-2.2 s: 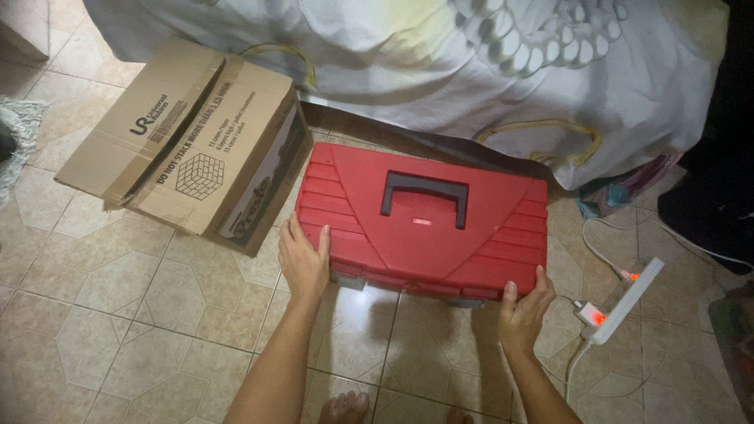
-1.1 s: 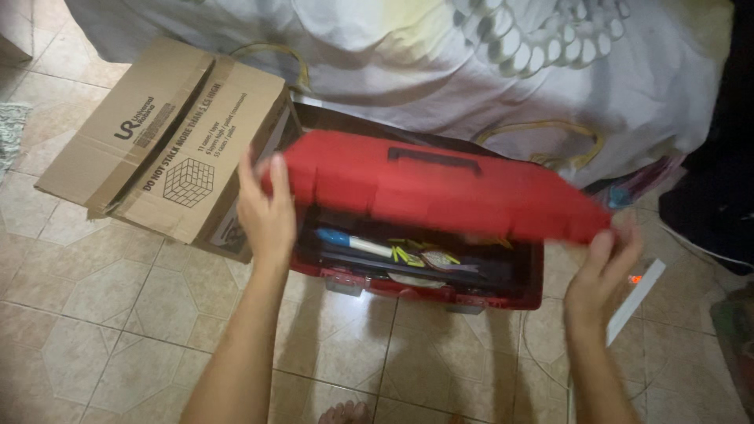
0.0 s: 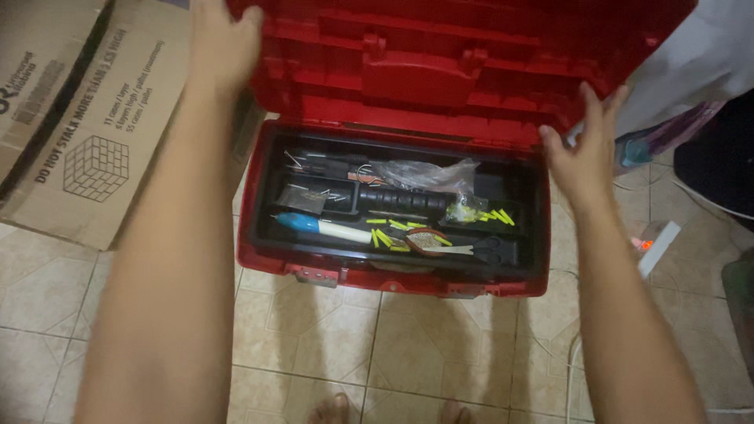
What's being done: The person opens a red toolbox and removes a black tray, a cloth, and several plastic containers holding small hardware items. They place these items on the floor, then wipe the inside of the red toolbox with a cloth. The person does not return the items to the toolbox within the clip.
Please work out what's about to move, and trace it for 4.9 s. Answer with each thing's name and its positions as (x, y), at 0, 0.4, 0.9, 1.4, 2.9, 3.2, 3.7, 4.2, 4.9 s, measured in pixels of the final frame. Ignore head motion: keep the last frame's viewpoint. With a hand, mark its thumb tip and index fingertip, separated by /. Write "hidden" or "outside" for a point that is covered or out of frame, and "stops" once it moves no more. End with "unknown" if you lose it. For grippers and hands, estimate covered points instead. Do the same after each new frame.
red toolbox lid: (430, 59) (410, 101) stops
black tool tray: (395, 210) (395, 210) (401, 202) (405, 198) (92, 391) (126, 354) (125, 341) (152, 334) (152, 334)
beige cloth: hidden hidden hidden hidden (380, 208) (380, 208) (380, 208) (380, 208) (407, 221)
left hand: (256, 12)/outside (414, 220)/(404, 181) (408, 212)/(409, 185) (408, 207)/(413, 177) (72, 409)/(65, 380) (99, 370)/(94, 343) (110, 343)/(120, 327) (328, 221)/(313, 190) (376, 207)/(350, 213)
right hand: (542, 129)/(586, 82) (438, 230)/(450, 183) (442, 194)/(446, 175) (428, 212)/(437, 184) (99, 408)/(72, 380) (112, 383)/(111, 350) (149, 360)/(135, 332) (385, 206)/(392, 187) (436, 215)/(465, 195)

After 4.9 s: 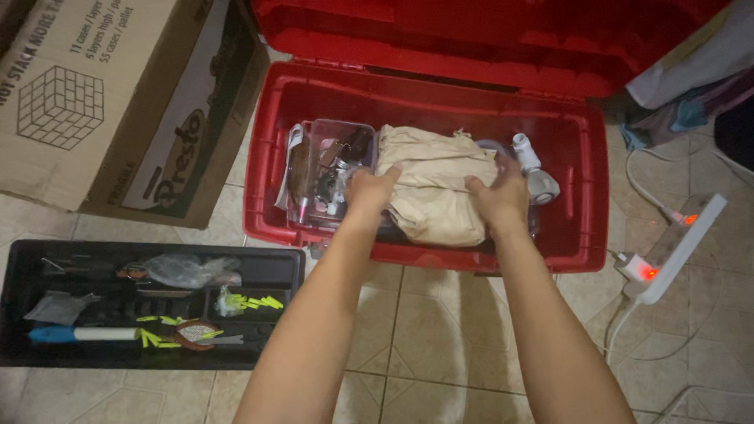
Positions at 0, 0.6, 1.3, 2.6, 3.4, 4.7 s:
beige cloth: (436, 185) (451, 172) (486, 284) (502, 334) (450, 338) (450, 338)
left hand: (402, 169)/(370, 176) (410, 159)/(371, 152) (431, 236)/(443, 232) (464, 317)/(453, 283) (329, 189)/(329, 187) (391, 215)/(383, 204)
right hand: (470, 179)/(504, 158) (506, 158)/(494, 150) (555, 210)/(520, 195) (533, 303)/(528, 303) (429, 198)/(439, 184) (437, 191)/(443, 183)

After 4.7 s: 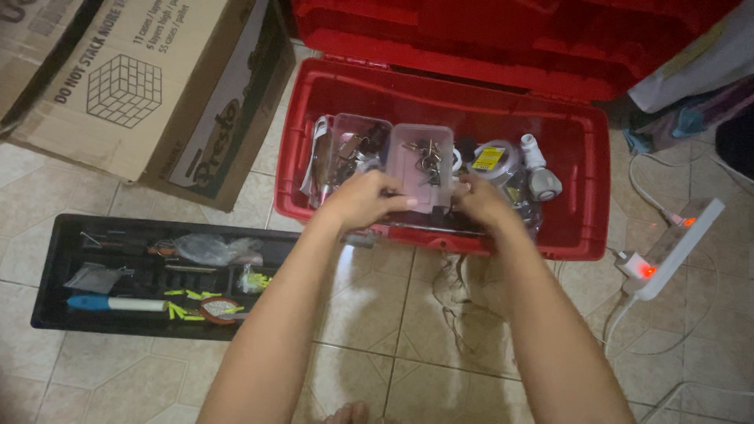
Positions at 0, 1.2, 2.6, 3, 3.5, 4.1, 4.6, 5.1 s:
black hook rack: (424, 220) (457, 154) (374, 110) (354, 119) (200, 136) (100, 385) (127, 365) (131, 357)
clear container of metal hooks: (421, 167) (411, 154) stops
left hand: (415, 204)/(406, 195) (456, 211)/(437, 165) (392, 145)/(361, 125) (374, 138)/(357, 124) (232, 153)/(221, 148) (100, 383)/(96, 374) (132, 366)/(132, 365) (222, 166)/(217, 147)
right hand: (455, 189)/(460, 183) (472, 185)/(468, 187) (425, 219)/(424, 204) (425, 211)/(429, 192) (336, 226)/(322, 168) (185, 295)/(163, 269) (163, 266)/(147, 247) (415, 119)/(416, 114)

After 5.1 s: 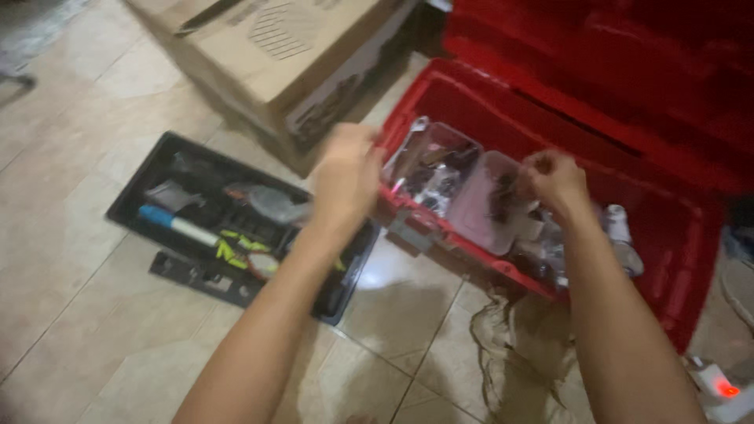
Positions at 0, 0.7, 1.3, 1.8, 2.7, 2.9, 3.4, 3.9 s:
clear container of metal hooks: (495, 200) (513, 213) (594, 217) (553, 221) (547, 222) (561, 218) (604, 186) (449, 168)
clear container of mixed dark hardware: (434, 168) (434, 168) (440, 170) (458, 180) (460, 194) (469, 188) (481, 144) (281, 159)
left hand: (370, 155)/(372, 139) (453, 227)/(452, 209) (472, 194)/(469, 191) (477, 198)/(475, 195) (442, 180)/(435, 169) (446, 175)/(436, 166) (424, 143)/(433, 145) (213, 188)/(231, 185)
right hand: (525, 168)/(526, 164) (556, 211)/(561, 198) (646, 218)/(646, 206) (593, 220)/(598, 208) (590, 222)/(588, 209) (607, 218)/(604, 206) (652, 186)/(644, 172) (485, 150)/(472, 137)

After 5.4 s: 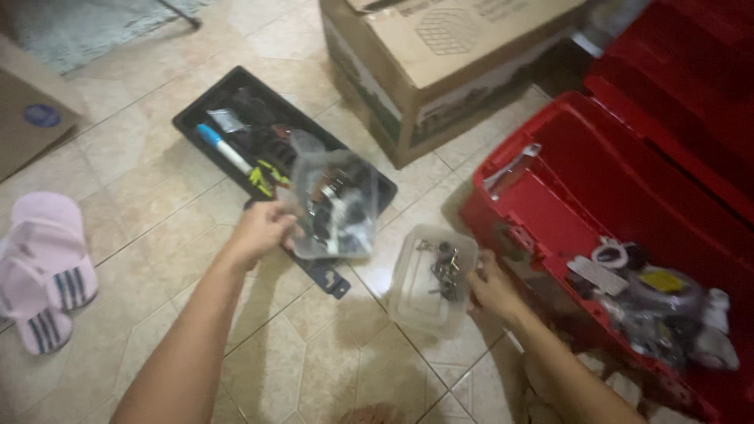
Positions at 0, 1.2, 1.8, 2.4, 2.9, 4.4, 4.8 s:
clear container of metal hooks: (432, 280) (485, 324) stops
clear container of mixed dark hardware: (333, 205) (417, 242) stops
packaged gold saw blade: (511, 168) (511, 168) (511, 168) (504, 189) (640, 175) outside outside
left hand: (293, 221)/(301, 214) (483, 181)/(485, 175) (545, 187)/(578, 145) (553, 187)/(542, 176) (644, 179)/(653, 143) (650, 343)/(648, 333) (672, 329)/(662, 317)
right hand: (468, 274)/(472, 259) (534, 336)/(531, 317) (587, 217)/(581, 203) (533, 254)/(527, 246) (607, 219)/(610, 209) outside outside

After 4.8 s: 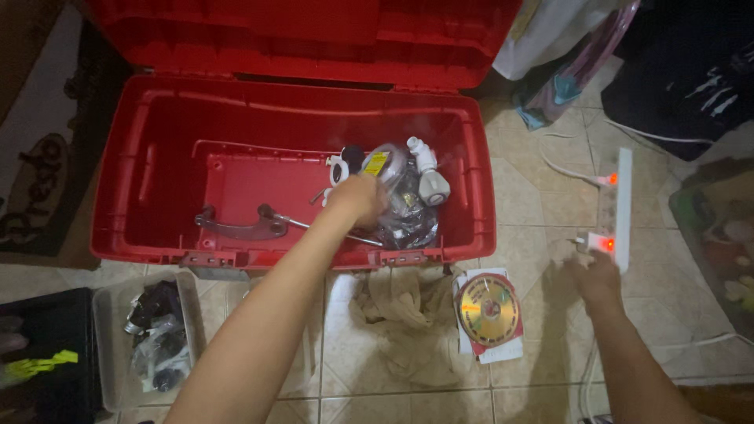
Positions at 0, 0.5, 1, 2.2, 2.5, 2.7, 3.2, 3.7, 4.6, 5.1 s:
tape roll with yellow label: (382, 165) (390, 160) (381, 149) (504, 235) (494, 237) (501, 227) hidden hidden hidden hidden
white plastic valve: (428, 172) (423, 151) (412, 153) (560, 229) (531, 230) (524, 221) (518, 232) stops
clear plastic bag of parts: (404, 216) (404, 216) (404, 216) (404, 216) (404, 216) (404, 216) (404, 216) (397, 195) (447, 150) (543, 132)
left hand: (384, 201)/(377, 196) (377, 188)/(374, 148) (382, 169)/(367, 149) (504, 241)/(497, 248) (498, 242)/(472, 234) (530, 254)/(500, 221) (370, 155)/(363, 125) (325, 185)/(330, 169) (354, 169)/(361, 162) (378, 169)/(384, 160)
right hand: (569, 255)/(591, 250) (418, 193)/(422, 153) (405, 198)/(412, 155) (567, 232)/(571, 216) (520, 245)/(538, 224) (514, 246)/(527, 221) (401, 198)/(390, 166) (394, 222)/(381, 182) (494, 135)/(493, 123) (602, 118)/(610, 107)

